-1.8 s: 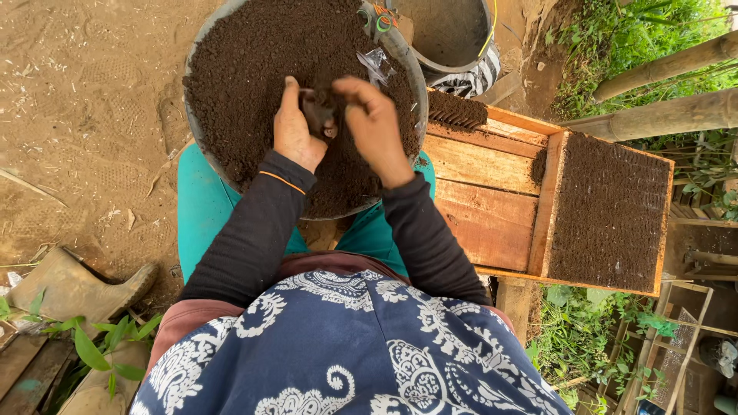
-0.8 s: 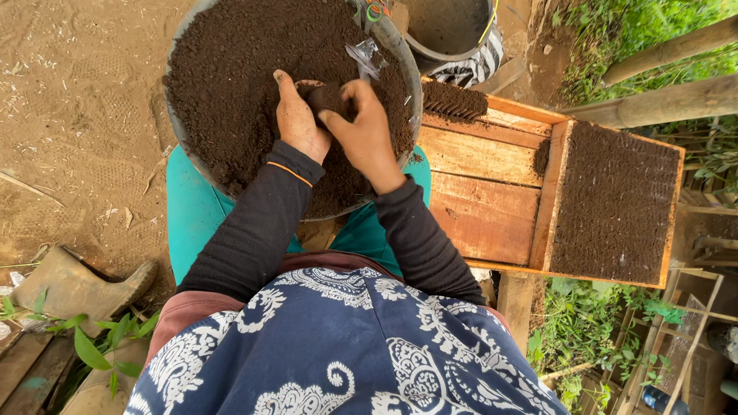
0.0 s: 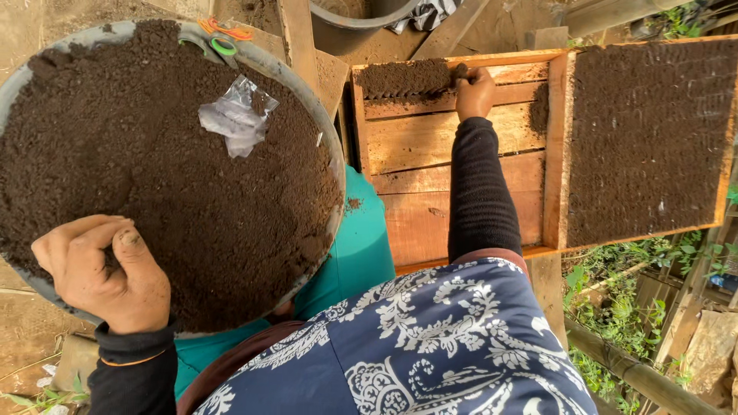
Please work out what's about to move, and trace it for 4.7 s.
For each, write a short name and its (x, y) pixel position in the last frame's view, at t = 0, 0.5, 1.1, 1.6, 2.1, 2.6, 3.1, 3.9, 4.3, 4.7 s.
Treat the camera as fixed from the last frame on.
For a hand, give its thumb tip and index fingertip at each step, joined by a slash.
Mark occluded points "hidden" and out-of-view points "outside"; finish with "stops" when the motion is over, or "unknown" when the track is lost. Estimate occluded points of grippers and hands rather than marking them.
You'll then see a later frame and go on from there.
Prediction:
small clear plastic seedling bag: (459, 76) (438, 81) hidden hidden hidden hidden hidden hidden hidden hidden
small clear plastic seedling bag: (250, 98) (250, 98) (248, 135) (239, 224) (206, 237) (189, 252) (140, 271) (223, 191) (210, 232) (137, 245)
left hand: (122, 231)/(133, 231) (122, 236)/(137, 239) (128, 271)/(153, 268) (240, 238)/(246, 234) (210, 228)/(226, 228) (173, 237)/(179, 230) (111, 257)/(123, 235) (226, 197)/(229, 186) (202, 212)/(216, 210) (75, 216)/(131, 228)
right hand: (463, 82)/(464, 80) (348, 48)/(344, 56) (257, 125)/(268, 140) (260, 205)/(266, 208) (214, 266)/(216, 245) (273, 181)/(277, 172) (187, 194)/(189, 172) (177, 224)/(168, 193) (230, 251)/(220, 241) (175, 174)/(161, 136)

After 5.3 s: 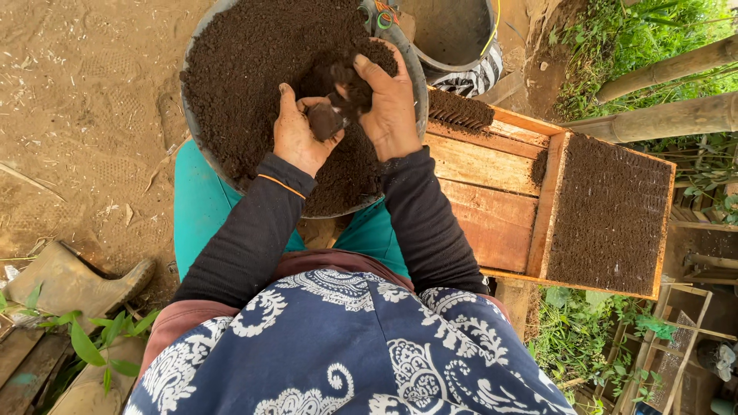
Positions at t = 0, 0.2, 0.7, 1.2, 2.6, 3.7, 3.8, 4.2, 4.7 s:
small clear plastic seedling bag: (324, 120) (329, 119) (321, 114) (315, 107) (499, 128) hidden hidden hidden hidden
small clear plastic seedling bag: hidden hidden hidden hidden (397, 49) (387, 55) (380, 72) (351, 121) (336, 127)
left hand: (279, 88)/(321, 104) (283, 92)/(321, 100) (296, 79)/(316, 98) (292, 64)/(302, 94) (310, 69)/(299, 85) (299, 108)/(310, 115) (334, 114)/(332, 97) (336, 126)/(335, 134) (333, 123)/(338, 136)
right hand: (360, 58)/(382, 39) (357, 65)/(374, 42) (354, 113)/(333, 92) (344, 100)/(348, 82) (501, 132)/(498, 126) (399, 58)/(398, 63) (395, 75)/(402, 80) (372, 117)/(367, 113) (342, 133)/(344, 130)

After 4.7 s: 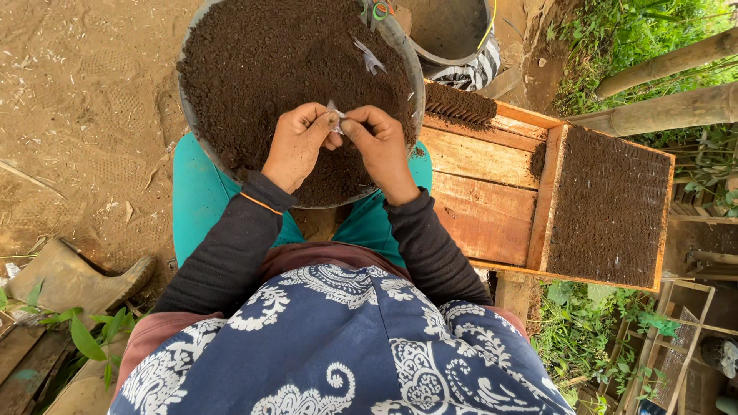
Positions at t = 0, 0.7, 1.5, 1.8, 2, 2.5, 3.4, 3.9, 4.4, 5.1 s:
small clear plastic seedling bag: (336, 116) (333, 123) (312, 109) (329, 111) (332, 113) (340, 115) (309, 109) (320, 104) (436, 92) (492, 121)
left hand: (333, 113)/(338, 126) (329, 116)/(335, 118) (308, 95)/(311, 73) (321, 127)/(319, 133) (327, 125)/(316, 120) (345, 110)/(339, 118) (265, 66)/(306, 90) (274, 76)/(311, 72) (333, 76)/(337, 81) (303, 57)/(292, 76)
right hand: (342, 122)/(343, 119) (339, 130)/(337, 125) (375, 59)/(357, 52) (364, 54)/(359, 49) (365, 76)/(372, 77) (348, 134)/(341, 123) (345, 61)/(347, 48) (344, 67)/(353, 62) (433, 98)/(445, 95) (498, 119)/(503, 123)

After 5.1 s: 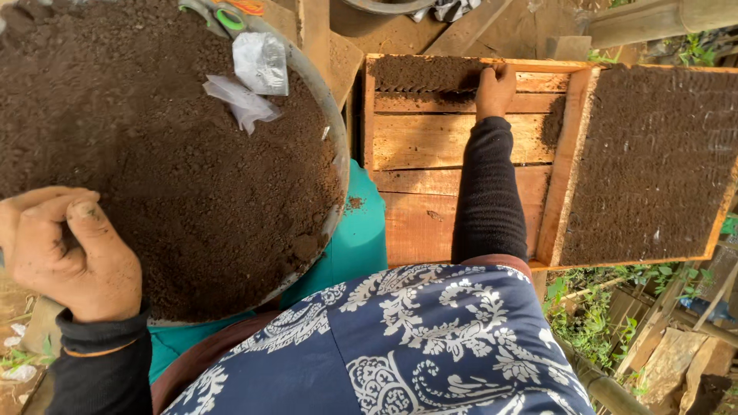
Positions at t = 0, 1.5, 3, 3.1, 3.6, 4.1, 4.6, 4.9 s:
small clear plastic seedling bag: (261, 63) (211, 199) (199, 245) (184, 241) (75, 266) (215, 192) (217, 179) (225, 201)
left hand: (77, 198)/(96, 203) (189, 210)/(198, 223) (184, 256)/(172, 221) (147, 262)/(151, 267) (9, 276)/(39, 280) (215, 200)/(189, 231) (216, 200)/(186, 208) (221, 200)/(229, 182)
right hand: (490, 72)/(497, 79) (215, 206)/(209, 197) (195, 250)/(186, 256) (188, 247)/(178, 245) (197, 185)/(200, 152) (142, 164)/(144, 145) (198, 217)/(186, 196) (236, 243)/(222, 231)

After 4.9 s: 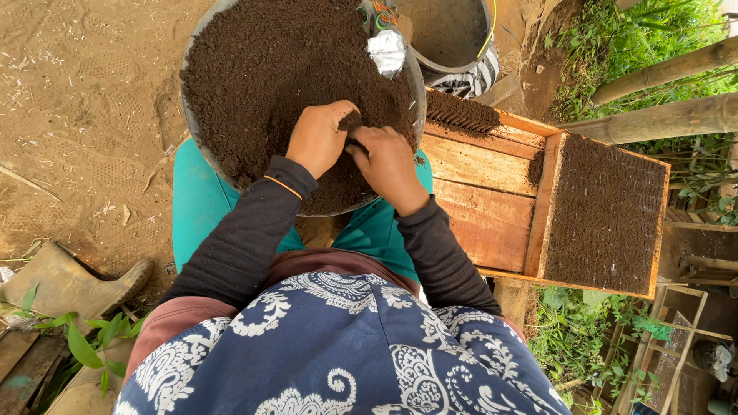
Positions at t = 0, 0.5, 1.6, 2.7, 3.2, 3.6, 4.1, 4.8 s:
small clear plastic seedling bag: (349, 124) (310, 108) (318, 114) (377, 84) (525, 124) (505, 124) (523, 104) hidden
left hand: (349, 122)/(355, 114) (294, 65)/(308, 93) (299, 77)/(309, 95) (309, 64)/(341, 82) (319, 74)/(311, 89) (323, 65)/(302, 82) (301, 77)/(293, 92) (343, 124)/(332, 100)
right hand: (355, 149)/(350, 138) (351, 98)/(363, 85) (338, 130)/(317, 109) (366, 101)/(383, 101) (516, 134)/(522, 131) (500, 131)/(506, 136) (401, 65)/(396, 68) (384, 115)/(376, 117)

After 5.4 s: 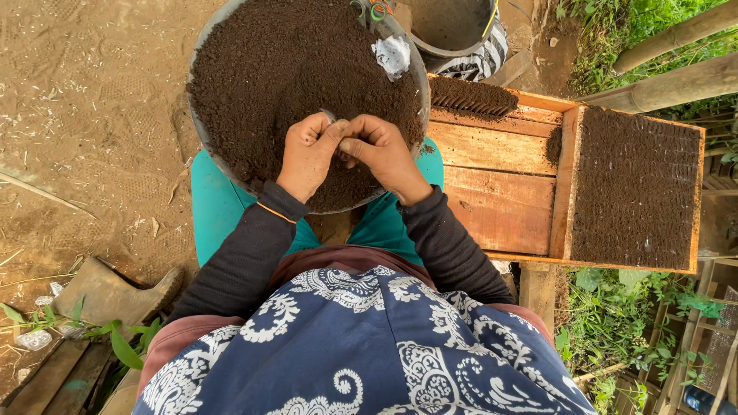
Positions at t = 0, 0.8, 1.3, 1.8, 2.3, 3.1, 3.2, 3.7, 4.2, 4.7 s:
small clear plastic seedling bag: (336, 124) (365, 107) (348, 111) (358, 125) (365, 116) (299, 97) (294, 104) (329, 106) (331, 102) (344, 114)
left hand: (341, 121)/(335, 142) (316, 105)/(312, 127) (346, 115)/(350, 119) (348, 120)/(356, 135) (350, 116)/(351, 105) (281, 92)/(293, 80) (282, 83)/(293, 82) (324, 100)/(328, 105) (329, 114)/(331, 117) (333, 102)/(341, 107)
right hand: (340, 142)/(341, 138) (378, 114)/(380, 115) (357, 128)/(370, 111) (369, 117)/(365, 118) (374, 111)/(369, 114) (347, 46)/(352, 34) (312, 84)/(330, 51) (354, 34)/(348, 20) (360, 68)/(355, 63) (353, 129)/(346, 121)

